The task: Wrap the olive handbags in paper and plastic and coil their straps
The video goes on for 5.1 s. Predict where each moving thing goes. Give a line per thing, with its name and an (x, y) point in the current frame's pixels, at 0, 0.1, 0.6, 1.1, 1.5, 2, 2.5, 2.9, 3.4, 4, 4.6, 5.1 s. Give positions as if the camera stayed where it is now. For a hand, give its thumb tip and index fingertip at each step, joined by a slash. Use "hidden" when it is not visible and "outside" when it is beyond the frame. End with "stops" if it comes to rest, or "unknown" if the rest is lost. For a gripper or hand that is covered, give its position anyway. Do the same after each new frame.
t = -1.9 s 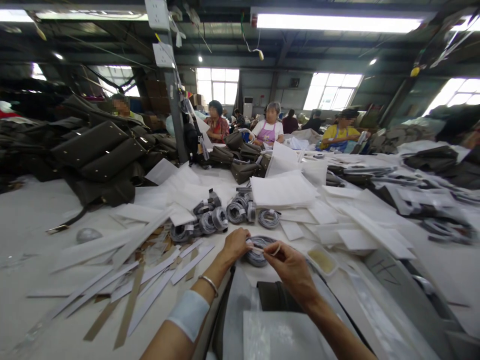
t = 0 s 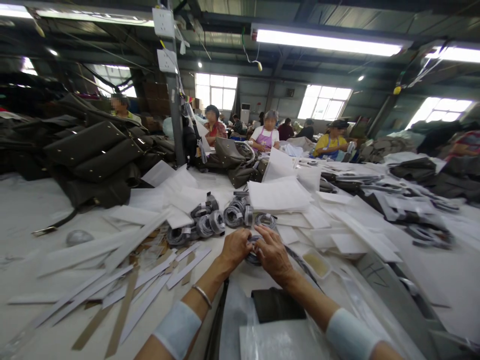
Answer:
coiled strap in plastic wrap: (255, 250) (255, 253) (256, 266) (255, 264) (253, 254) (253, 255) (250, 258) (249, 257) (250, 262) (250, 264) (251, 264) (250, 259)
left hand: (250, 244)/(252, 240) (251, 244)/(252, 239) (251, 235)/(246, 249) (248, 257)/(252, 244) (246, 249)/(250, 242) (246, 231)/(244, 246) (253, 239)/(245, 244) (249, 240)/(245, 246) (259, 248)/(251, 248) (252, 255)/(249, 252) (251, 255)/(247, 251) (249, 252)/(247, 248)
right hand: (260, 247)/(253, 246) (259, 244)/(251, 244) (256, 242)/(256, 248) (261, 250)/(264, 255) (258, 254)/(258, 260) (256, 245)/(250, 244) (250, 250)/(244, 247) (251, 246)/(250, 251) (251, 250)/(256, 251) (252, 250)/(253, 254) (251, 248)/(250, 250) (250, 248)/(246, 249)

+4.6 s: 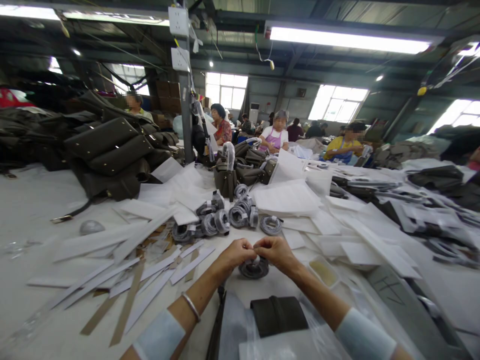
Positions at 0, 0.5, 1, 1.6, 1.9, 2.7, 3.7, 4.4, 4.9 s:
coiled strap in plastic wrap: (254, 266) (254, 261) (254, 264) (257, 257) (259, 257) (259, 256) (256, 256) (252, 256) (261, 265)
left hand: (255, 258)/(251, 253) (254, 255)/(251, 250) (254, 256)/(251, 250) (253, 250)/(249, 244) (253, 249)/(249, 243) (253, 248)/(249, 242) (254, 254)/(250, 245) (252, 252)/(250, 244) (258, 255)/(252, 240)
right hand: (256, 250)/(254, 252) (255, 250)/(251, 251) (254, 268)/(249, 248) outside outside outside (271, 260)/(272, 240) (258, 252)/(260, 232) (261, 254)/(257, 250)

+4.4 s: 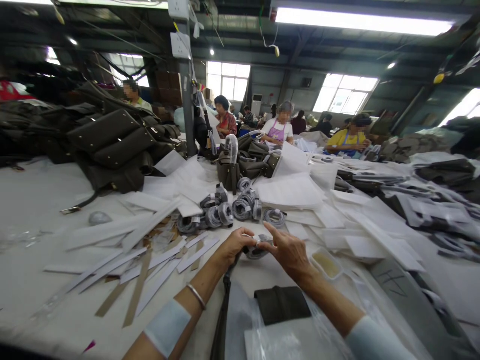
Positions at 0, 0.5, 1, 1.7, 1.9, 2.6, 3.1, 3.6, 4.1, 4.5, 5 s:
coiled strap in plastic wrap: (257, 248) (265, 256) (266, 249) stops
brown card tag: hidden hidden hidden hidden hidden hidden hidden (191, 275) (220, 265) (226, 278) (255, 291)
small clear plastic pouch: hidden hidden hidden hidden hidden (159, 226) (153, 224) (187, 231) (199, 232) (232, 270) (243, 278)
left hand: (257, 243)/(254, 236) (262, 246)/(256, 232) (163, 257)/(163, 256) (166, 258)/(167, 260) (177, 256)/(178, 258) (159, 231)/(156, 232) (155, 213)/(155, 220) (189, 216)/(188, 220) (202, 228)/(198, 221) (237, 267)/(240, 259) (258, 308)/(262, 258)
right hand: (262, 244)/(265, 225) (265, 246)/(261, 242) (264, 241)/(262, 238) (241, 253)/(236, 249) (228, 271)/(222, 271) (226, 276)/(223, 281) (200, 253)/(202, 239) (190, 266)/(191, 269) (219, 263)/(225, 262) (232, 266)/(239, 268) (254, 276)/(258, 283)

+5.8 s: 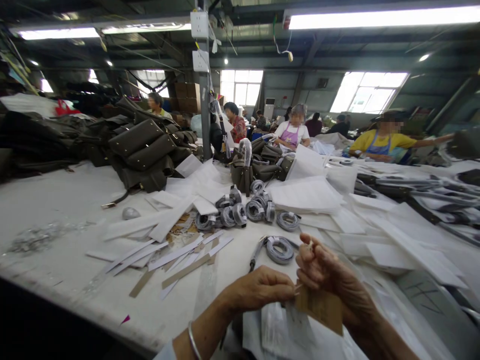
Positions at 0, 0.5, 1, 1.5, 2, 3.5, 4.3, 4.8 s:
brown card tag: (320, 307) (305, 287) (286, 280) (277, 276) hidden hidden hidden hidden
small clear plastic pouch: (296, 315) hidden hidden hidden (250, 255) (248, 254) (247, 245) (247, 277)
left hand: (295, 288)/(302, 302) (253, 253)/(258, 254) (256, 250)/(257, 255) (251, 247)/(251, 251) (251, 242)/(248, 248) (248, 241)/(249, 238) (245, 239)/(241, 245) (253, 264)/(248, 269)
right hand: (315, 248)/(299, 241) (269, 269)/(265, 267) (261, 256)/(260, 258) (274, 269)/(263, 253) (255, 254)/(254, 244) (253, 255)/(258, 255) (251, 245)/(252, 246) (287, 255)/(286, 259)

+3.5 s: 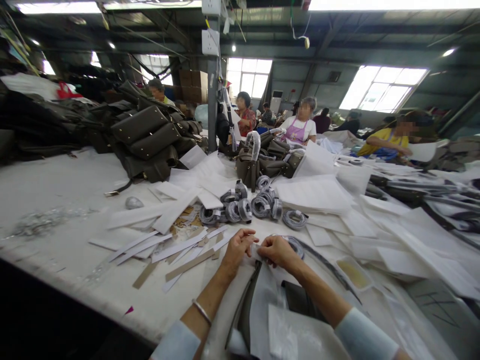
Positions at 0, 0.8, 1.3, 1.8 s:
small clear plastic pouch: (254, 252) (253, 243) (254, 276) (234, 237)
left hand: (255, 239)/(255, 235) (251, 237)/(246, 242) (261, 264)/(254, 268) (235, 228)/(234, 230)
right hand: (259, 253)/(264, 253) (258, 243)/(258, 244) (297, 257)/(295, 260) outside

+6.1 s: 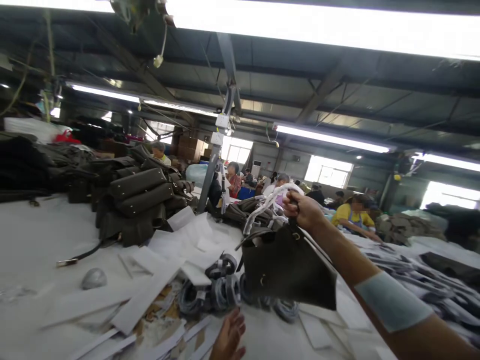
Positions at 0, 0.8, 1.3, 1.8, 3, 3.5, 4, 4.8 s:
olive handbag with gold clasp: (289, 268) outside outside outside outside outside outside outside
white wrapping sheet: hidden hidden hidden hidden (301, 273) (308, 270) (331, 299) outside
left hand: (236, 325)/(244, 312) outside/(223, 350) outside outside unknown
right hand: (288, 190)/(290, 195) outside/(306, 343) outside outside (290, 289)/(289, 287) (305, 266)/(306, 270) (318, 324)/(320, 329) outside

